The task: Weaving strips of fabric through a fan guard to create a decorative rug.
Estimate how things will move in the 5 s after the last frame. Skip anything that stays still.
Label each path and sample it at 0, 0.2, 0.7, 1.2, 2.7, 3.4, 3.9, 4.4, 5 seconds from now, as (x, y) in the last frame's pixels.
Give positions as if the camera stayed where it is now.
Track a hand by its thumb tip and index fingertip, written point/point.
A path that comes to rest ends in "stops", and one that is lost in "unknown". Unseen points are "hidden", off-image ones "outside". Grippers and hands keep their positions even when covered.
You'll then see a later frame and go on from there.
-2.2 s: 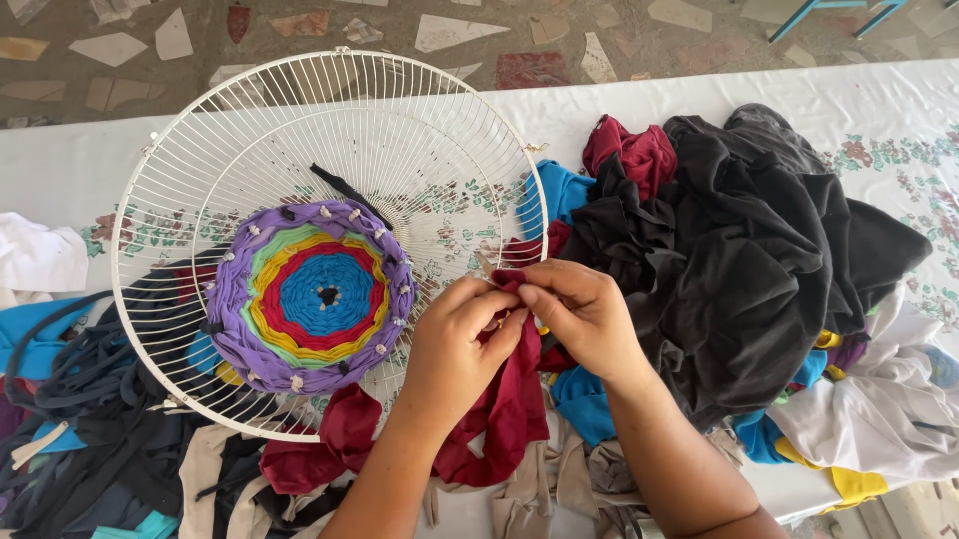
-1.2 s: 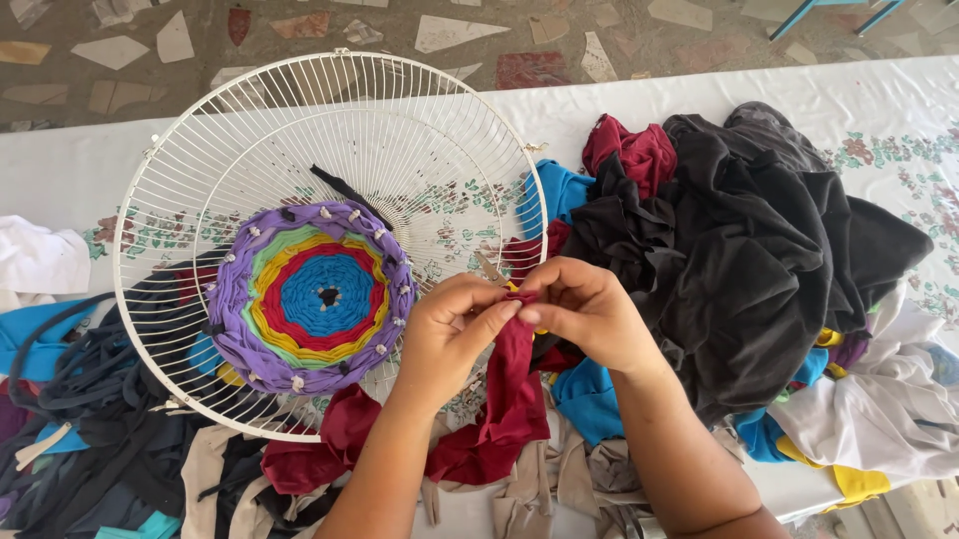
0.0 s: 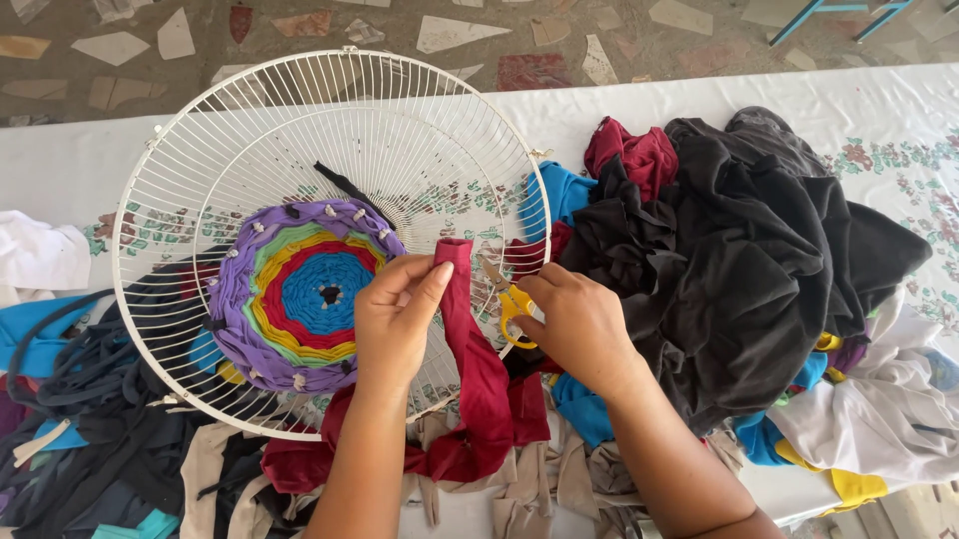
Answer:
dark red fabric strip: (481, 374) (478, 378) (474, 381) (464, 382) (467, 385) (468, 389) (468, 391) (467, 401) (469, 412)
yellow-handled scissors: (512, 302) (512, 315) (513, 332) (507, 304) (516, 302) (526, 309) (533, 312) (540, 320) (538, 328)
left hand: (445, 275)/(445, 266) (445, 271)/(444, 265) (430, 271)/(431, 263) (414, 272)/(420, 263) (432, 274)/(432, 277) (453, 291)/(445, 296) (460, 304)/(450, 313) (473, 323)/(472, 327) (473, 339)/(472, 343)
right hand: (515, 320)/(520, 286) (513, 344)/(510, 292) (535, 337)/(510, 303) (538, 365)/(505, 292) (528, 339)/(518, 292) (544, 347)/(532, 306) (559, 342)/(537, 309) (566, 354)/(544, 321) (568, 359)/(540, 327)

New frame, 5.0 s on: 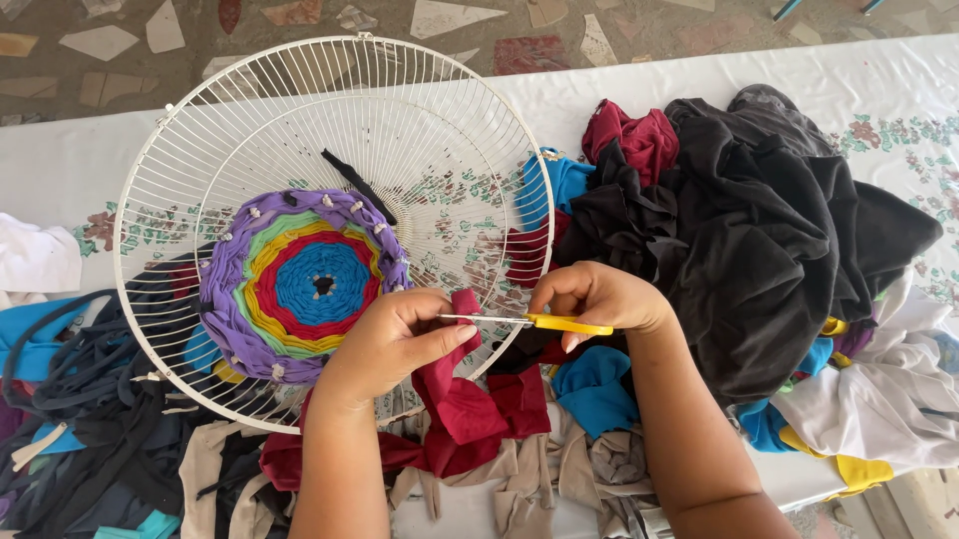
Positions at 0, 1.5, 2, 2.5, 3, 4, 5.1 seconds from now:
dark red fabric strip: (465, 407) (500, 391) stops
yellow-handled scissors: (535, 320) (614, 277) (613, 269) (609, 262) (601, 259) (605, 240) (590, 299)
left hand: (467, 334)/(467, 338) (506, 313)/(500, 297) (497, 307)/(497, 300) (497, 305)/(491, 300) (493, 304)/(490, 300) (513, 312)/(507, 312) (511, 301)/(498, 275)
right hand: (566, 351)/(537, 319) (526, 315)/(552, 255) (530, 309)/(556, 249) (532, 303)/(551, 238) (526, 307)/(548, 235) (539, 308)/(542, 234) (529, 294)/(546, 240)

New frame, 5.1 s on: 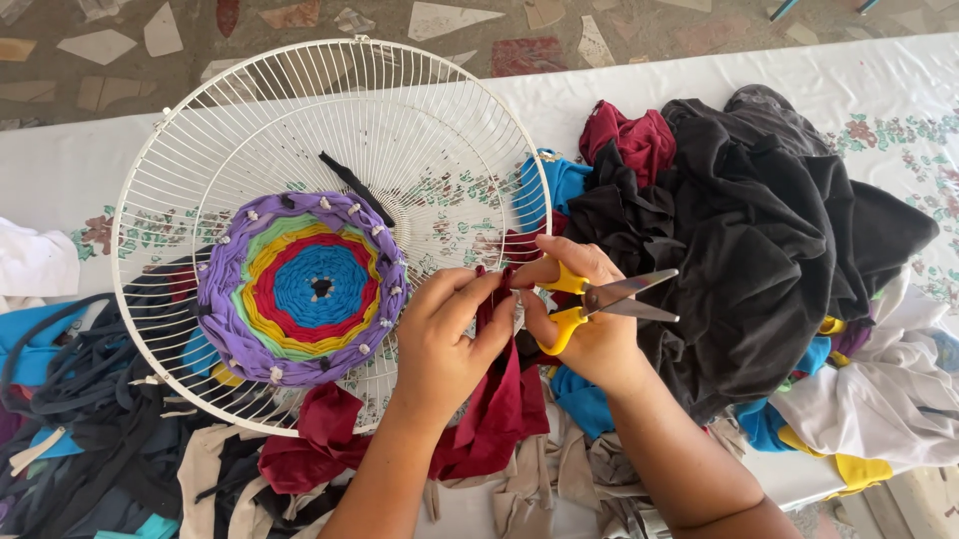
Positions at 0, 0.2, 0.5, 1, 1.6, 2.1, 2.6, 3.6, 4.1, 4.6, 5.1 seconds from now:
dark red fabric strip: (498, 398) (497, 398) (513, 394) (518, 398) (481, 394) (470, 382) (469, 379) (457, 380) (491, 390) (495, 396) (500, 404)
yellow-handled scissors: (587, 299) (587, 299) (602, 278) (603, 259) (478, 336) (490, 287) (495, 294) (504, 287) (497, 239) stops
left hand: (508, 302)/(495, 276) (502, 297)/(493, 278) (498, 294)/(496, 280) (516, 309)/(514, 300) (432, 269)/(437, 261) (438, 271)/(431, 259) (429, 268)/(421, 263) (427, 273)/(417, 270) (492, 315)/(500, 308) (489, 312)/(508, 308) (515, 325)/(511, 308)
right hand: (526, 295)/(543, 241) (534, 290)/(545, 238) (529, 297)/(548, 234) (528, 296)/(547, 224) (507, 309)/(489, 282) (482, 340)/(490, 269) (481, 339)/(501, 284) (498, 336)/(507, 281) (544, 293)/(542, 263) (536, 314)/(532, 297) (557, 295)/(536, 278)

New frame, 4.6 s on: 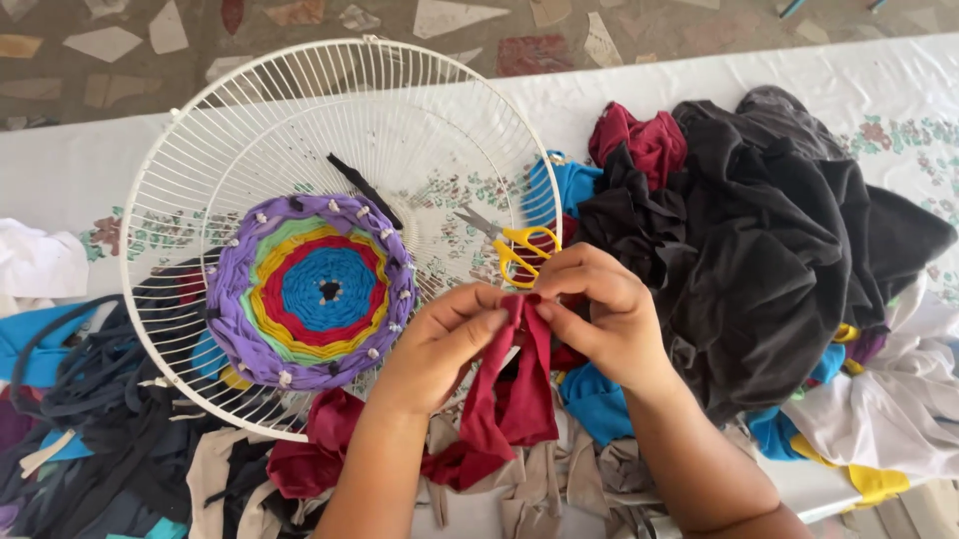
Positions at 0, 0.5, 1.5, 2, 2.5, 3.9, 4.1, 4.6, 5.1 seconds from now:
left hand: (495, 314)/(514, 309) (522, 328)/(519, 310) (529, 328)/(527, 316) (515, 326)/(520, 319) (537, 347)/(532, 331) (519, 309)/(508, 299) (526, 309)/(517, 296) (520, 310)/(513, 296) (515, 309)/(507, 281)
right hand: (543, 316)/(539, 299) (565, 297)/(543, 280) (551, 291)/(547, 291) (564, 279)/(546, 273) (555, 304)/(552, 301) (532, 301)/(528, 295) (544, 295)/(540, 288) (543, 295)/(533, 290) (535, 304)/(525, 295)

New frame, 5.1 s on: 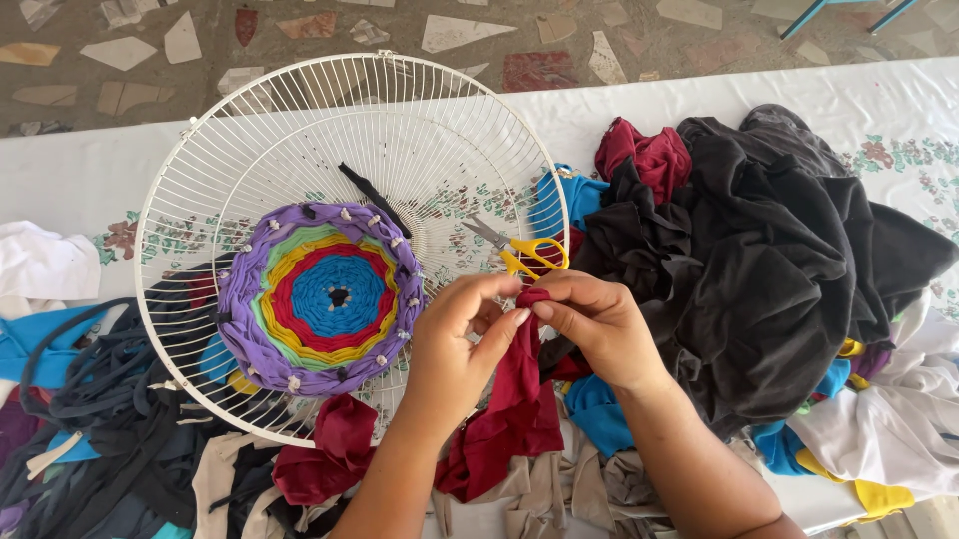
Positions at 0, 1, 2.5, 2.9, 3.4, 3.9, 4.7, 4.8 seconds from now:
dark red fabric strip: (515, 404) (515, 408) (514, 400) (514, 419) (526, 382) (571, 386) (570, 419) (527, 409)
left hand: (523, 315)/(516, 287) (505, 324)/(509, 312) (511, 309)/(516, 312) (526, 313)/(521, 307) (523, 306)/(523, 281) (566, 358)/(577, 345) (585, 371)/(589, 395) (503, 332)/(485, 371)
right hand: (542, 310)/(532, 302) (537, 345)/(533, 332) (559, 304)/(549, 305) (545, 318)/(540, 309) (603, 261)/(587, 268) (683, 225)/(662, 230) (657, 229)/(643, 235) (682, 206)/(664, 218)

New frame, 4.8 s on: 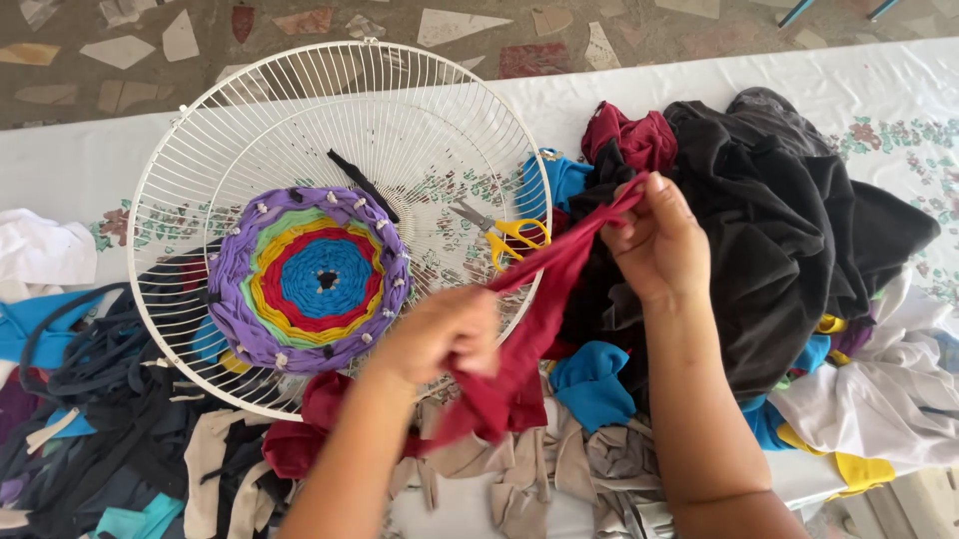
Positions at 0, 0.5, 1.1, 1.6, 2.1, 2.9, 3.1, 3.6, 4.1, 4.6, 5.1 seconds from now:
dark red fabric strip: (506, 374) (527, 238) (497, 303) (465, 422) (523, 355) (467, 381) (486, 371) (476, 382) (477, 375) (472, 376) (463, 373)
left hand: (482, 299)/(466, 337) (275, 230)/(271, 265) (354, 287)/(345, 311) (474, 325)/(454, 323) (280, 315)/(296, 329) (460, 534)/(446, 503) (388, 309)/(349, 313) (435, 316)/(419, 313) (451, 301)/(443, 278) (449, 304)/(455, 255) (467, 291)/(452, 268)
right hand: (657, 181)/(640, 192) (744, 158)/(717, 162) (605, 223)/(597, 231) (481, 384)/(482, 376) (563, 275)/(562, 279) (514, 394)/(517, 386) (514, 310)/(517, 310) (474, 290)/(478, 295) (488, 282)/(482, 283) (480, 279)/(475, 284) (482, 277)/(475, 279)

